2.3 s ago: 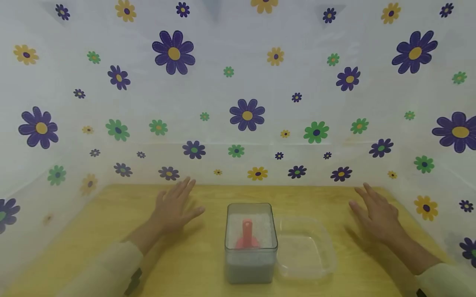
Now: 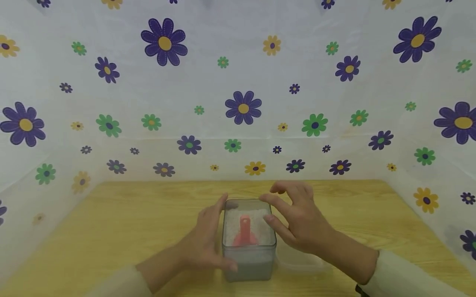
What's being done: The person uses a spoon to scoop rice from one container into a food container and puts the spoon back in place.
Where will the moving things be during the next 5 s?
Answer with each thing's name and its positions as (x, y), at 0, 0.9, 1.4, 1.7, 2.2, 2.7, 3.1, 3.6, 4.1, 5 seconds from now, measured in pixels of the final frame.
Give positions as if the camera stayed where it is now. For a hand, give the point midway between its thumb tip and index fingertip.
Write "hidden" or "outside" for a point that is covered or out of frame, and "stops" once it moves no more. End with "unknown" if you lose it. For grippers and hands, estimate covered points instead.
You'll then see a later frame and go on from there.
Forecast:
red plastic scoop: (245, 235) (242, 237) (241, 239) (241, 239) (246, 236) (255, 230) (248, 234) (258, 225) (259, 221) (260, 230)
right hand: (253, 204) (226, 225) (232, 220) (233, 222) (244, 209) (252, 202) (246, 221) (256, 205) (259, 200) (260, 211)

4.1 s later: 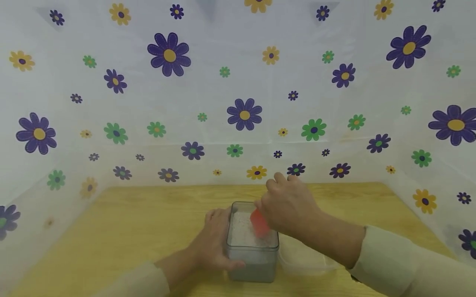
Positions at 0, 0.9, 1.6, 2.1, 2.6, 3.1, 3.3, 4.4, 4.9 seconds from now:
red plastic scoop: (261, 223) (262, 231) (260, 228) (260, 226) (267, 214) (295, 204) (303, 207) (310, 225) (312, 219)
right hand: (261, 201) (262, 213) (263, 215) (263, 214) (270, 204) (296, 197) (303, 200) (308, 211) (307, 199)

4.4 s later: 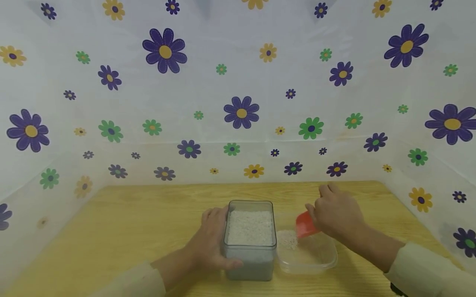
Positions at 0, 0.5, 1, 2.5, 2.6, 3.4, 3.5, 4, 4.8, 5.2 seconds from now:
red plastic scoop: (307, 224) (309, 218) (285, 191) (248, 233) (248, 232) (249, 230) (249, 230) (253, 225) (284, 201) (314, 209)
right hand: (305, 210) (304, 198) (288, 176) (244, 212) (245, 214) (249, 212) (249, 213) (258, 210) (290, 193) (317, 199)

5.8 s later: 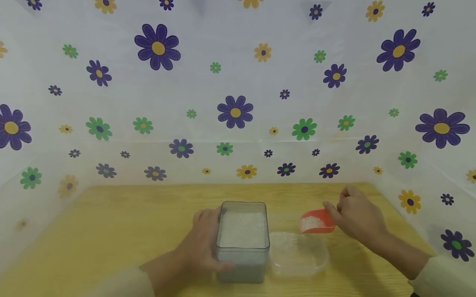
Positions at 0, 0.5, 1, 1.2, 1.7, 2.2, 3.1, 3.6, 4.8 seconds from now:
red plastic scoop: (319, 221) (323, 220) (326, 218) (326, 218) (317, 219) (307, 210) hidden hidden (249, 229)
right hand: (321, 210) (324, 209) (328, 207) (326, 206) (312, 201) (301, 190) (234, 206) (234, 217) (241, 211)

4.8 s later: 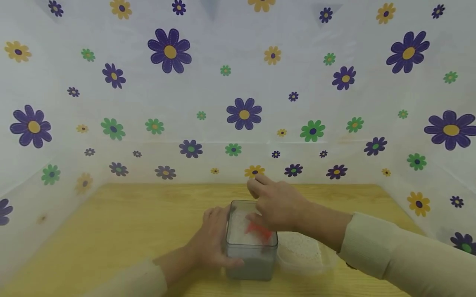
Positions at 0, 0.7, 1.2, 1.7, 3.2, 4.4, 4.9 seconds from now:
red plastic scoop: (259, 230) (260, 231) (261, 230) (260, 220) (301, 240) (312, 246) (310, 246)
right hand: (251, 212) (258, 214) (265, 214) (268, 203) (301, 225) (308, 226) (304, 224)

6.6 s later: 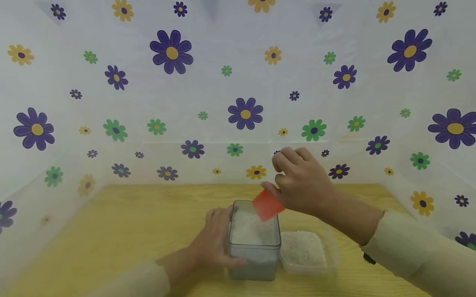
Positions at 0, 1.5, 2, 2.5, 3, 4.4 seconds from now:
red plastic scoop: (269, 204) (254, 228) (258, 223) (270, 207) (310, 210) (348, 234)
right hand: (265, 180) (255, 209) (263, 208) (276, 197) (312, 202) (348, 220)

